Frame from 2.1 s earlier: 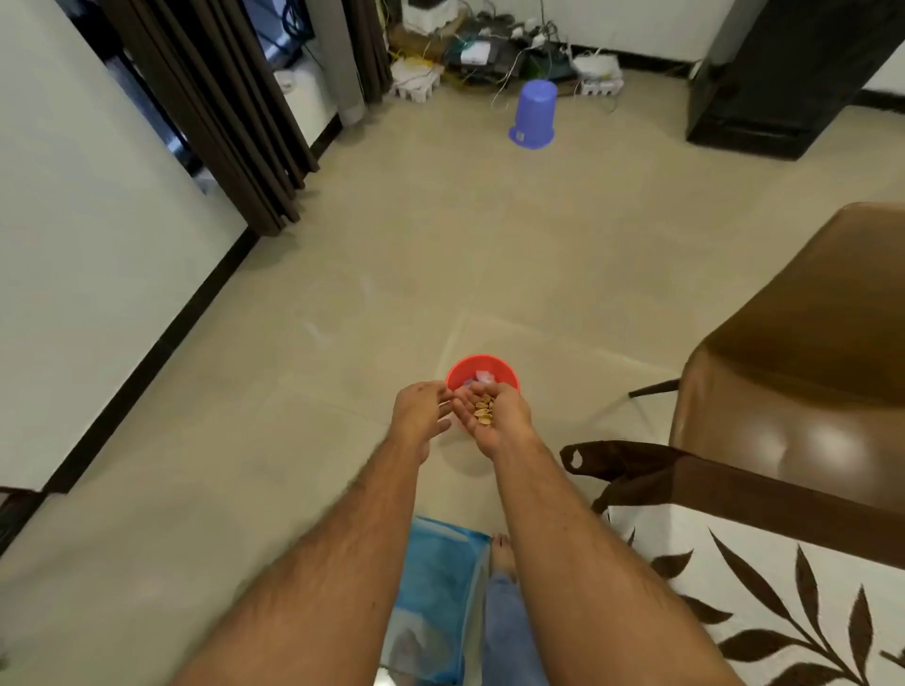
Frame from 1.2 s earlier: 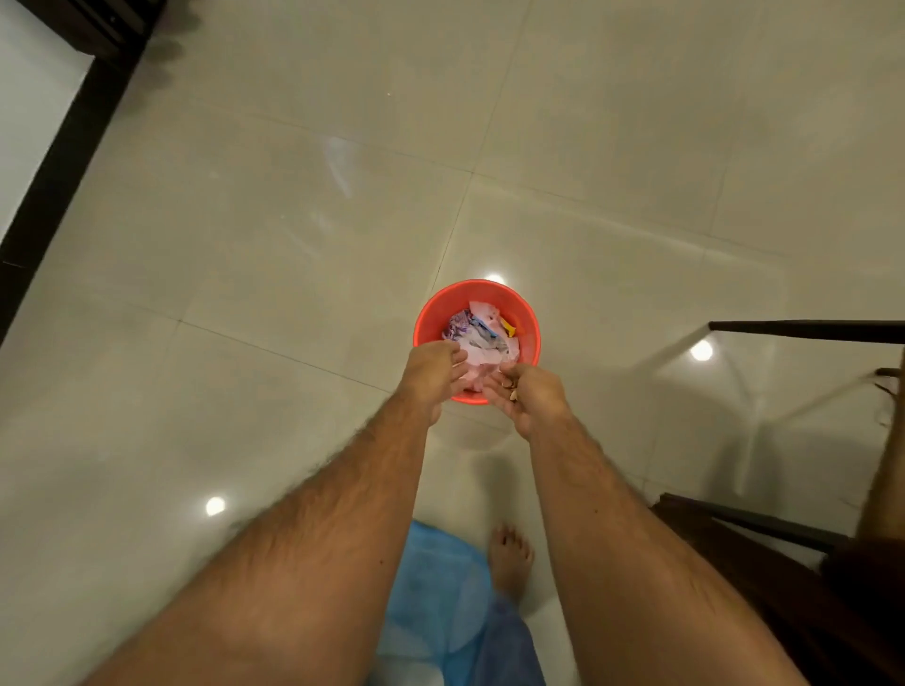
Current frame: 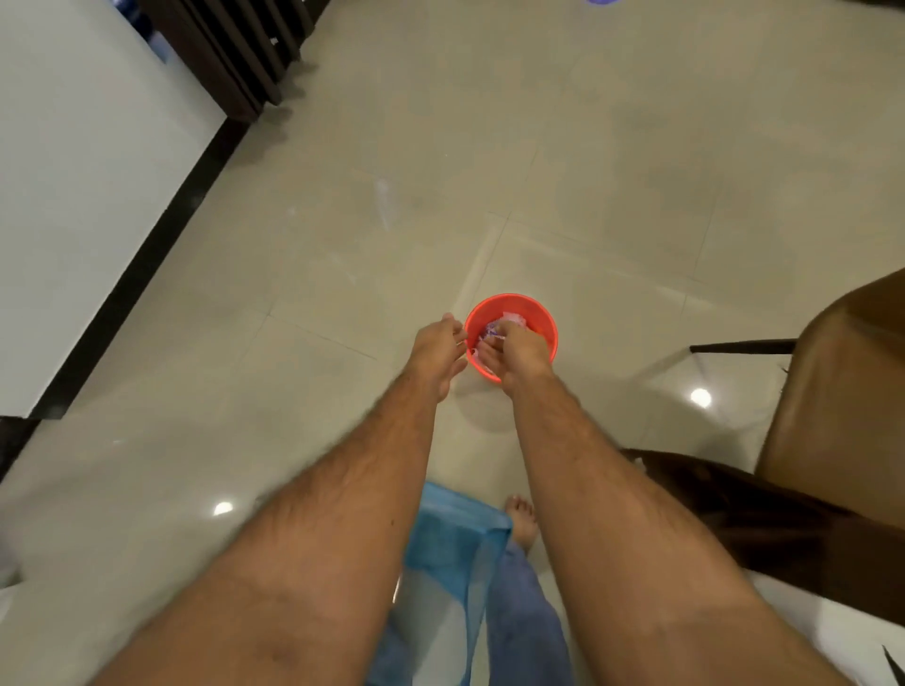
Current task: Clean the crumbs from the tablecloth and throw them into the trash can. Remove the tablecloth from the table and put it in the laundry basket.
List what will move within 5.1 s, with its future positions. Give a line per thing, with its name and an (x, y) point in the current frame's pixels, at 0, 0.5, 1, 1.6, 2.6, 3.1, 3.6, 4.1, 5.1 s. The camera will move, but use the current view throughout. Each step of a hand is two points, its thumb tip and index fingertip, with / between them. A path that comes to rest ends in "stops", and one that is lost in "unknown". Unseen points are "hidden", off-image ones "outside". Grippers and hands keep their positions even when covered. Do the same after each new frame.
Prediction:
left hand: (453, 318)/(475, 328) (185, 524)/(236, 526) outside outside outside outside unknown
right hand: (497, 333)/(493, 334) (263, 548)/(252, 577) outside outside outside outside unknown

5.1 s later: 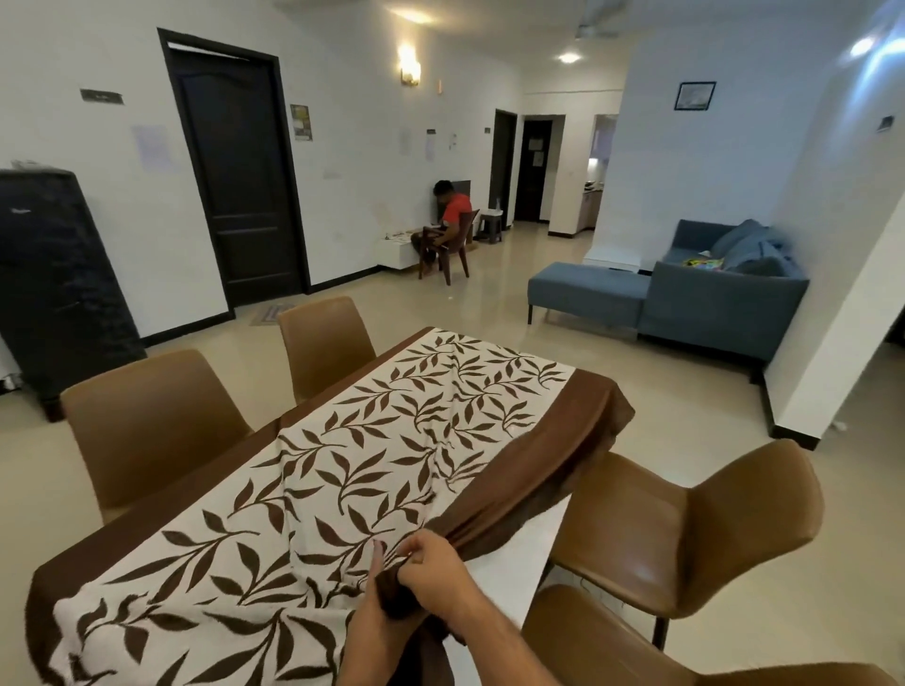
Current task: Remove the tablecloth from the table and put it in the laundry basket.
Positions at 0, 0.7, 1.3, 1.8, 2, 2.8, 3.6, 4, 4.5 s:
brown and white leaf-patterned tablecloth: (368, 488) (356, 495) (367, 493) (366, 501) (367, 497) (375, 501) (373, 503) (379, 501) (385, 511)
left hand: (443, 611)/(403, 579) (408, 614)/(400, 600) (414, 576)/(418, 583) (429, 598)/(407, 540) (427, 605)/(426, 583) (445, 602)/(410, 536) (420, 584)/(422, 574) (437, 583)/(431, 543) (439, 581)/(437, 579)
right hand: (405, 575)/(394, 558) (442, 567)/(445, 567) (435, 551)/(436, 562) (439, 563)/(432, 565) (435, 589)/(422, 601) (443, 554)/(447, 555) (490, 561)/(495, 557) (438, 547)/(433, 566) (490, 578)/(489, 573)

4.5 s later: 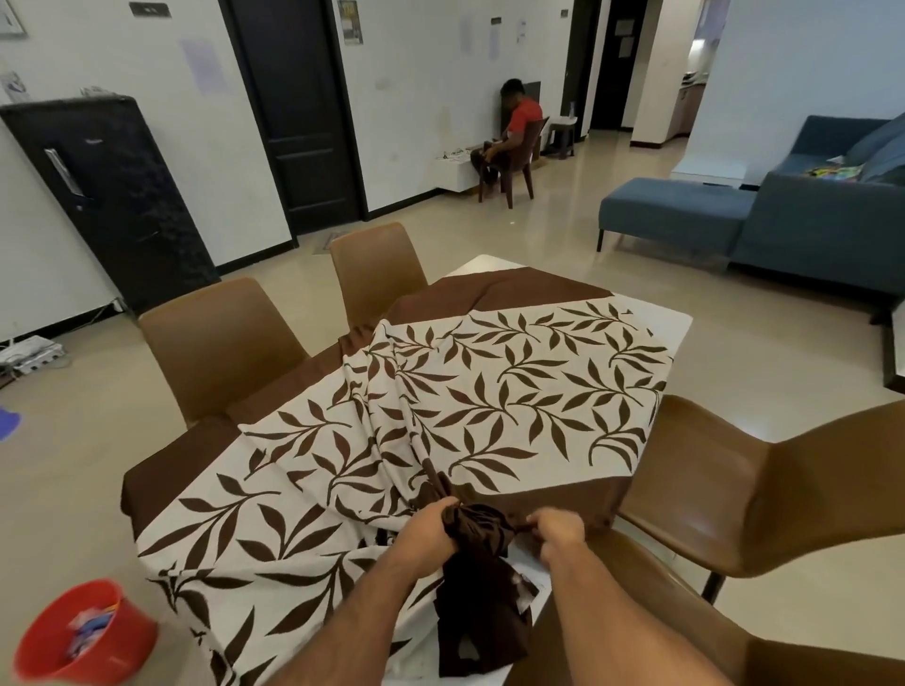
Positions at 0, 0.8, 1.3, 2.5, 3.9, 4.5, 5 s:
brown and white leaf-patterned tablecloth: (417, 453) (413, 463) (396, 455) (380, 471) (369, 475) (346, 483) (348, 480)
left hand: (470, 529)/(469, 525) (472, 510)/(474, 491) (475, 533)/(465, 471) (463, 554)/(427, 485) (401, 523)/(408, 527) (374, 525)/(378, 508) (342, 514)/(350, 508)
right hand: (527, 527)/(526, 522) (513, 518)/(529, 541) (471, 497)/(448, 507) (449, 558)/(448, 510) (416, 565)/(410, 532) (410, 563)/(398, 525) (384, 580)/(377, 558)

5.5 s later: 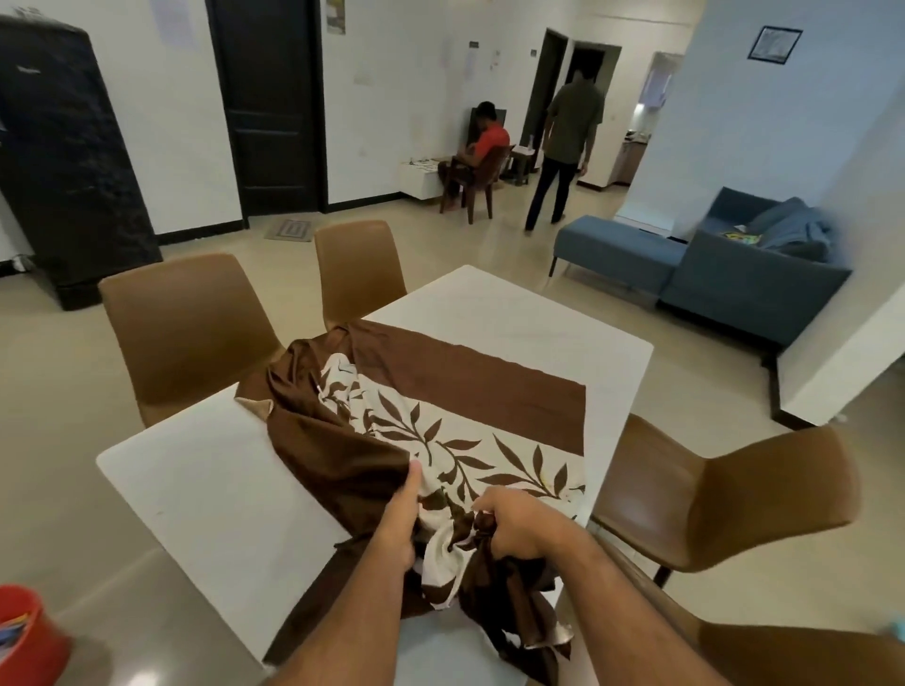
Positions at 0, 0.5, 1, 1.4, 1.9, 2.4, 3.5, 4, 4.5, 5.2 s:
brown and white leaf-patterned tablecloth: (431, 467) (441, 457) (438, 476) (425, 478) (430, 493) (434, 505) (436, 531) (432, 517) (446, 549) (436, 582)
left hand: (423, 459)/(436, 490) (447, 539)/(390, 508) (456, 557)/(453, 526) (422, 564)/(431, 545) (443, 541)/(434, 482) (457, 542)/(467, 532) (452, 520)/(458, 517) unknown
right hand: (499, 547)/(486, 541) (477, 568)/(451, 539) (507, 536)/(496, 464) (478, 537)/(449, 499) (498, 566)/(467, 550) (476, 551)/(449, 509) (469, 560)/(442, 507) (463, 541)/(454, 534) (466, 563)/(451, 495) (467, 550)/(450, 545)

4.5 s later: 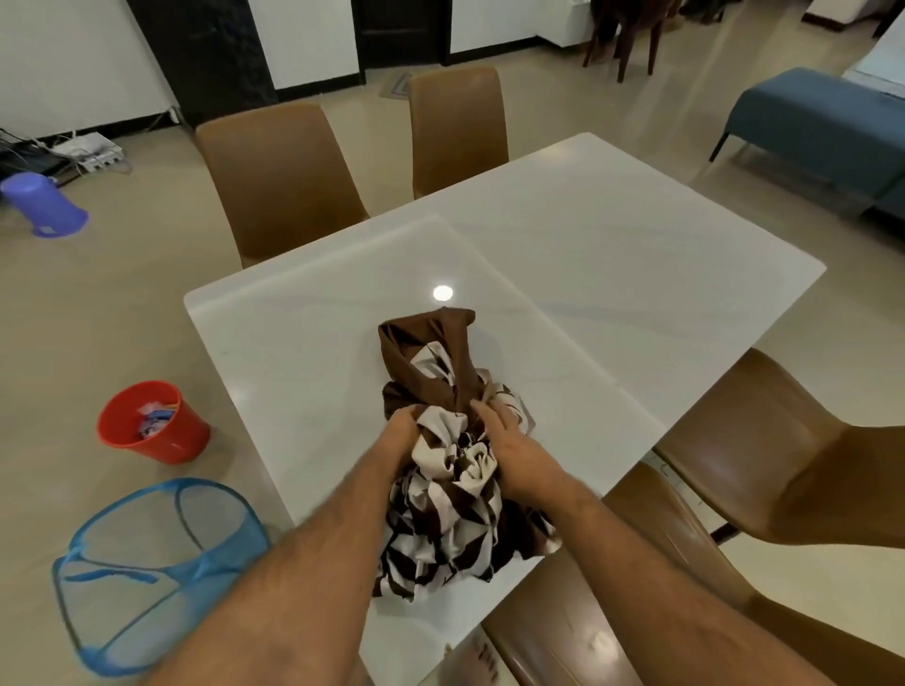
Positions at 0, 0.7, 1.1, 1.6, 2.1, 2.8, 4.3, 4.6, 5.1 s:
brown and white leaf-patterned tablecloth: (452, 453) (438, 479) (458, 426) (452, 450) (443, 466) (398, 453) (181, 555) (196, 569) (205, 576)
left hand: (427, 405)/(445, 414) (401, 436)/(393, 377) (399, 386)/(432, 377) (445, 472)/(423, 437) (426, 513)/(414, 449) (348, 498)/(360, 495) (56, 577)/(83, 581) (83, 585)/(107, 590) (103, 580)/(129, 586)
right hand: (471, 472)/(471, 402) (479, 459)/(464, 448) (515, 466)/(503, 424) (493, 454)/(480, 428) (450, 440)/(498, 421) (390, 445)/(391, 440) (46, 506)/(90, 515) (78, 511)/(109, 517) (91, 523)/(123, 527)

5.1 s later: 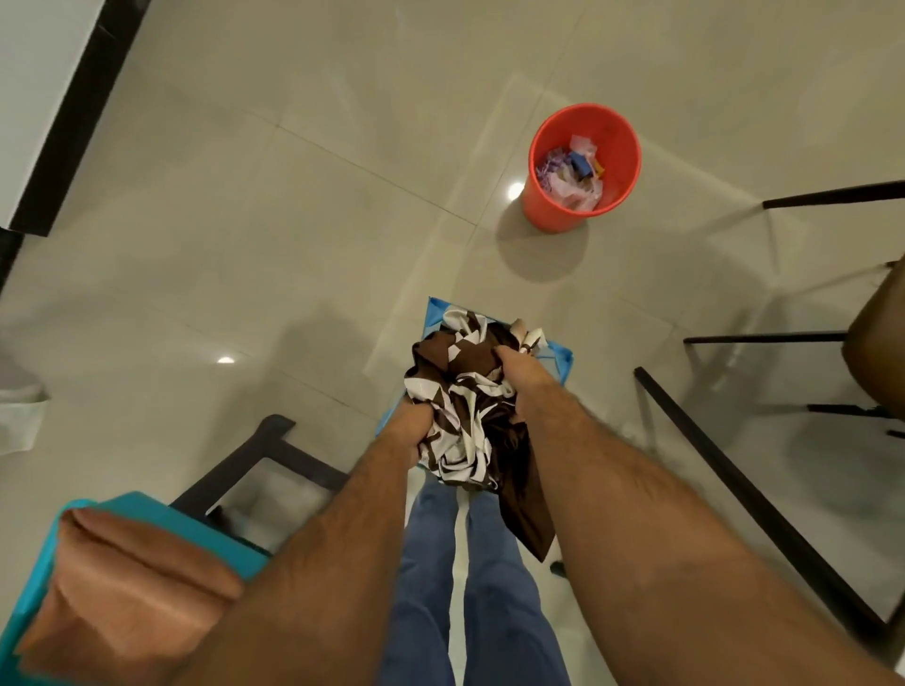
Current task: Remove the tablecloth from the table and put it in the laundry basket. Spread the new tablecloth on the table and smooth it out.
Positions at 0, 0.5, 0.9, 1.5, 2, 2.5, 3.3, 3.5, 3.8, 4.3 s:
brown and white leaf-patterned tablecloth: (474, 407) (468, 383) (474, 387) (474, 387) (474, 387) hidden hidden hidden hidden hidden
folded orange tablecloth: (124, 597) (124, 597) (124, 597) (124, 597) (124, 597) (124, 597) (124, 597) (124, 597) (124, 597) (141, 614)
left hand: (440, 386)/(443, 394) (443, 406)/(438, 389) (454, 415)/(439, 396) (412, 507)/(384, 426) outside outside outside outside outside outside
right hand: (490, 347)/(498, 366) (485, 379)/(501, 388) (486, 407)/(491, 404) (454, 503)/(469, 469) outside outside outside outside outside/(108, 647) (92, 638)/(136, 546)

